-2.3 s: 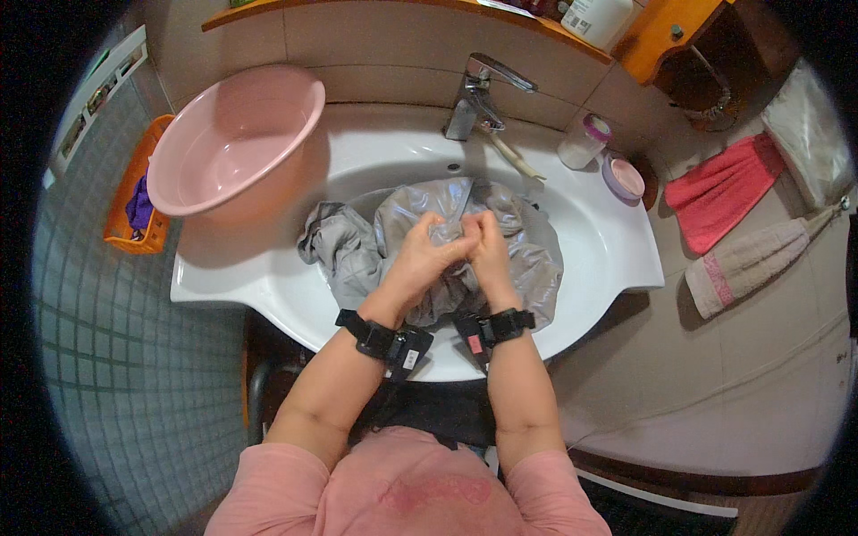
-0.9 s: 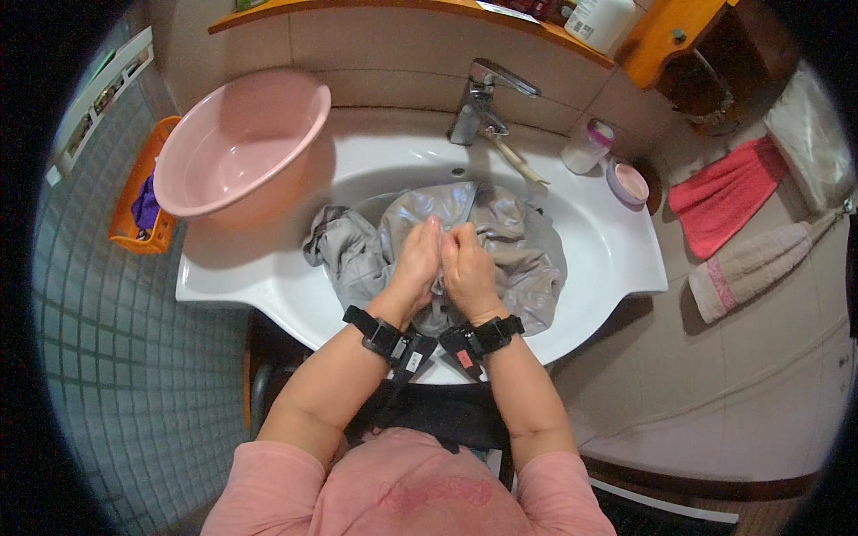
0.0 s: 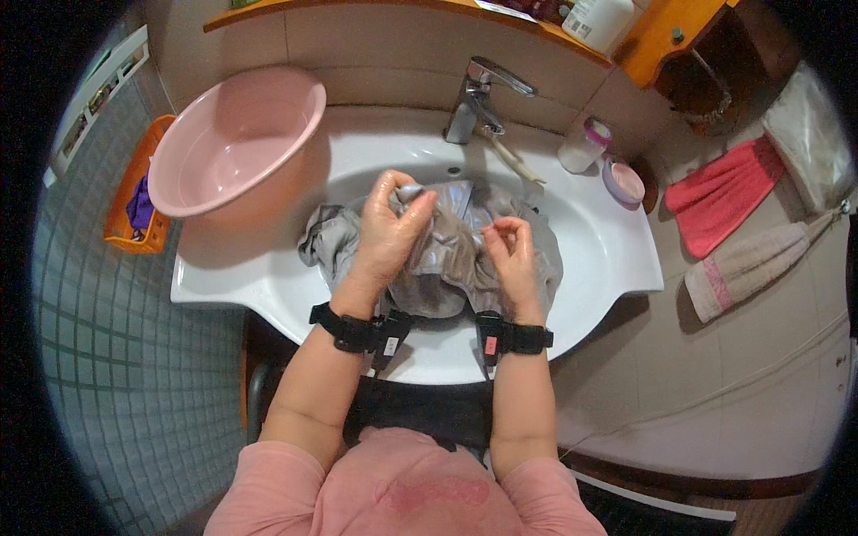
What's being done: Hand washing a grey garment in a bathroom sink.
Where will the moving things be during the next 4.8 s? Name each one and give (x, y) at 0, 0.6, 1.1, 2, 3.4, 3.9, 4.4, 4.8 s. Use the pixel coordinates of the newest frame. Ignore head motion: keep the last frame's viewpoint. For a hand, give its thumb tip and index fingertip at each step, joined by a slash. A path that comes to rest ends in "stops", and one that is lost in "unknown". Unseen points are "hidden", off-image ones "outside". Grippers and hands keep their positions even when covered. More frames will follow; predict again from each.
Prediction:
left hand: (432, 193)/(419, 192) (342, 196)/(342, 180) (393, 241)/(404, 209) (418, 232)/(418, 200) (417, 214)/(433, 225) (376, 183)/(385, 197) (444, 237)/(433, 214) (430, 206)/(431, 208)
right hand: (482, 231)/(494, 220) (434, 262)/(456, 223) (440, 252)/(451, 242) (469, 226)/(478, 208) (417, 228)/(425, 234) (452, 268)/(476, 226) (491, 237)/(498, 221) (446, 238)/(463, 214)

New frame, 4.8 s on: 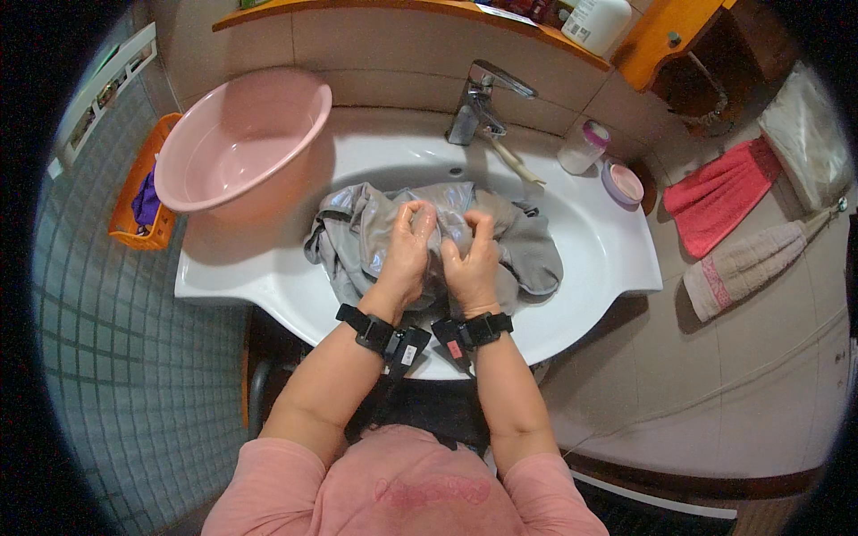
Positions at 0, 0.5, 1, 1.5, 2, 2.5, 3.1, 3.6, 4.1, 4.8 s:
left hand: (434, 204)/(435, 207) (432, 208)/(444, 214) (424, 209)/(441, 219) (408, 195)/(400, 187) (426, 206)/(432, 183) (445, 211)/(464, 228) (440, 209)/(452, 221) (417, 160)/(421, 182) (385, 165)/(368, 146) (456, 222)/(437, 215)
right hand: (450, 236)/(466, 213) (439, 216)/(444, 225) (427, 223)/(435, 233) (468, 272)/(482, 243) (479, 231)/(489, 216) (443, 228)/(450, 225) (452, 222)/(460, 224) (485, 264)/(494, 237) (506, 222)/(510, 205) (483, 216)/(498, 218)

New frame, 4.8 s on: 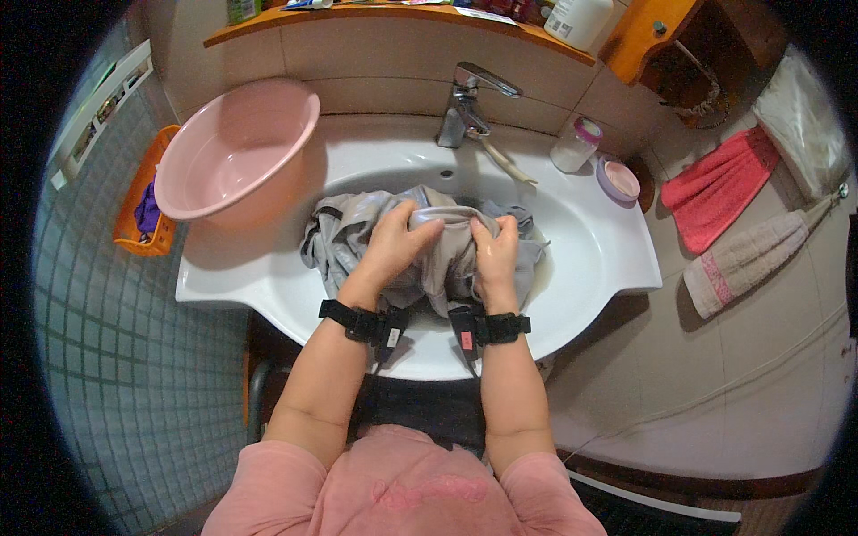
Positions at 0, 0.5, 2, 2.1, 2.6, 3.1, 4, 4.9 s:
wet grey garment: (424, 251) (420, 253) (416, 253) (420, 254) (421, 254) (442, 238) (428, 254) (430, 256)
left hand: (443, 225)/(426, 219) (425, 209)/(443, 223) (431, 217)/(443, 233) (428, 216)/(446, 231) (419, 202)/(431, 221) (450, 128)/(430, 137) (390, 236)/(401, 217) (398, 287)/(422, 239)
right hand: (471, 218)/(486, 220) (434, 219)/(441, 224) (432, 229)/(437, 237) (435, 224)/(440, 231) (455, 238)/(463, 241) (542, 224)/(535, 206) (501, 254)/(494, 214) (464, 287)/(466, 244)

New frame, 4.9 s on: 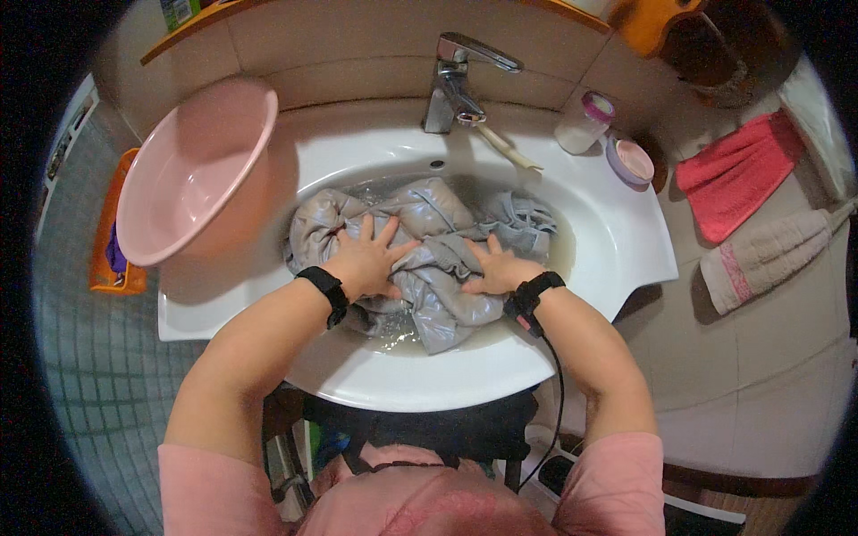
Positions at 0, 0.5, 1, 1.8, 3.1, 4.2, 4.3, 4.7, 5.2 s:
left hand: (394, 296)/(417, 240) (399, 279)/(418, 230) (402, 220)/(401, 198) (431, 251)/(435, 245) (443, 241)/(440, 208) (430, 227)/(448, 234) (417, 230)/(435, 234) (407, 211)/(431, 218) (377, 182)/(385, 193)
right hand: (466, 288)/(466, 239) (467, 270)/(473, 235) (482, 289)/(483, 245) (516, 276)/(523, 248) (466, 221)/(484, 205) (440, 226)/(453, 233) (429, 238)/(442, 244) (467, 218)/(481, 216) (538, 254)/(539, 242)

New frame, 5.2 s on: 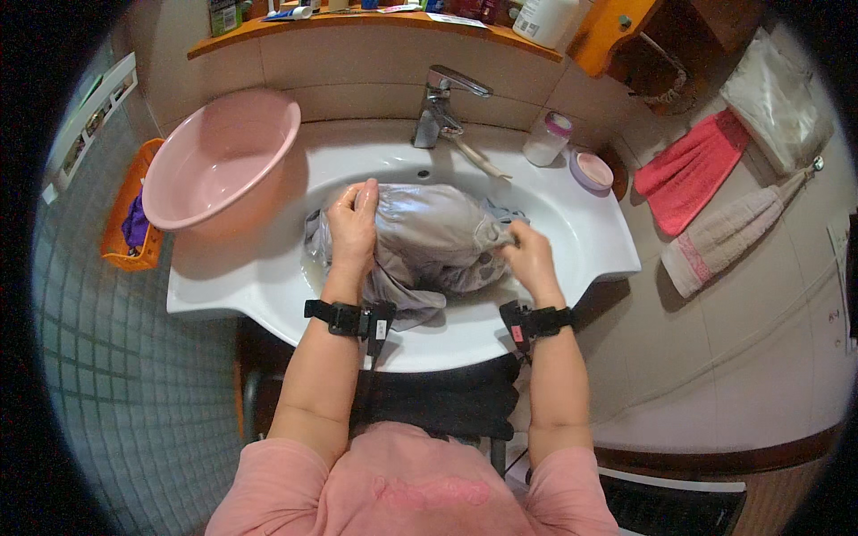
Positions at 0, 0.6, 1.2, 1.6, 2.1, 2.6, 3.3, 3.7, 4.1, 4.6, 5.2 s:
left hand: (375, 178)/(380, 190) (371, 160)/(357, 150) (381, 263)/(381, 226) (384, 236)/(379, 199) (406, 220)/(403, 199) (411, 215)/(427, 220) (394, 202)/(392, 200) (413, 237)/(401, 217) (423, 240)/(415, 222) (391, 202)/(399, 203) (398, 216)/(407, 211)
right hand: (506, 243)/(506, 234) (525, 184)/(524, 177) (422, 267)/(428, 252) (440, 235)/(449, 228) (455, 214)/(459, 211) (427, 214)/(431, 222) (406, 249)/(427, 229) (454, 225)/(454, 217) (481, 215)/(485, 210) (418, 249)/(437, 198) (392, 237)/(399, 224)

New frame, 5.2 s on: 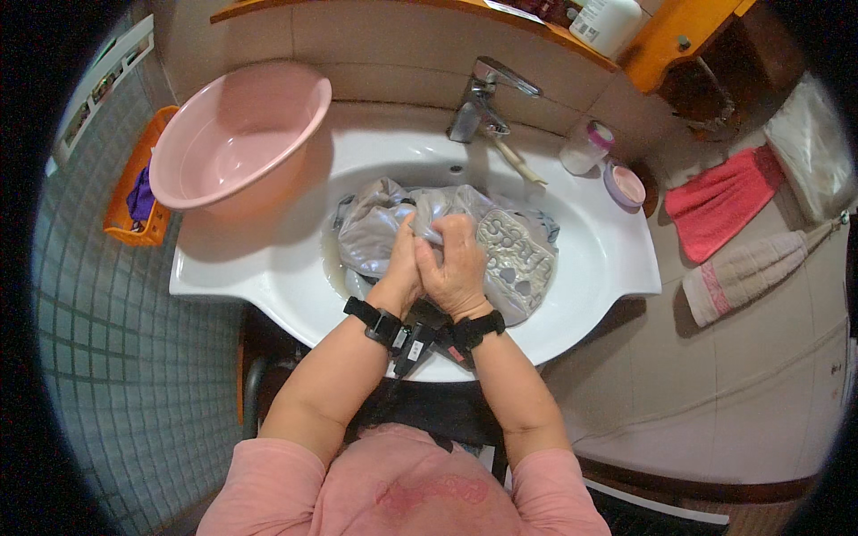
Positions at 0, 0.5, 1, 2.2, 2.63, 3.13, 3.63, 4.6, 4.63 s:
left hand: (432, 213)/(442, 207) (416, 206)/(437, 214) (406, 192)/(431, 205) (425, 198)/(450, 226) (431, 201)/(446, 223) (423, 192)/(440, 205) (416, 202)/(438, 223) (450, 225)/(450, 230) (450, 223)/(450, 228)
right hand: (426, 236)/(434, 223) (442, 228)/(446, 220) (446, 238)/(473, 208) (453, 213)/(457, 221) (458, 214)/(462, 222) (456, 233)/(468, 221) (420, 241)/(433, 244) (518, 215)/(509, 228) (518, 215)/(509, 228)

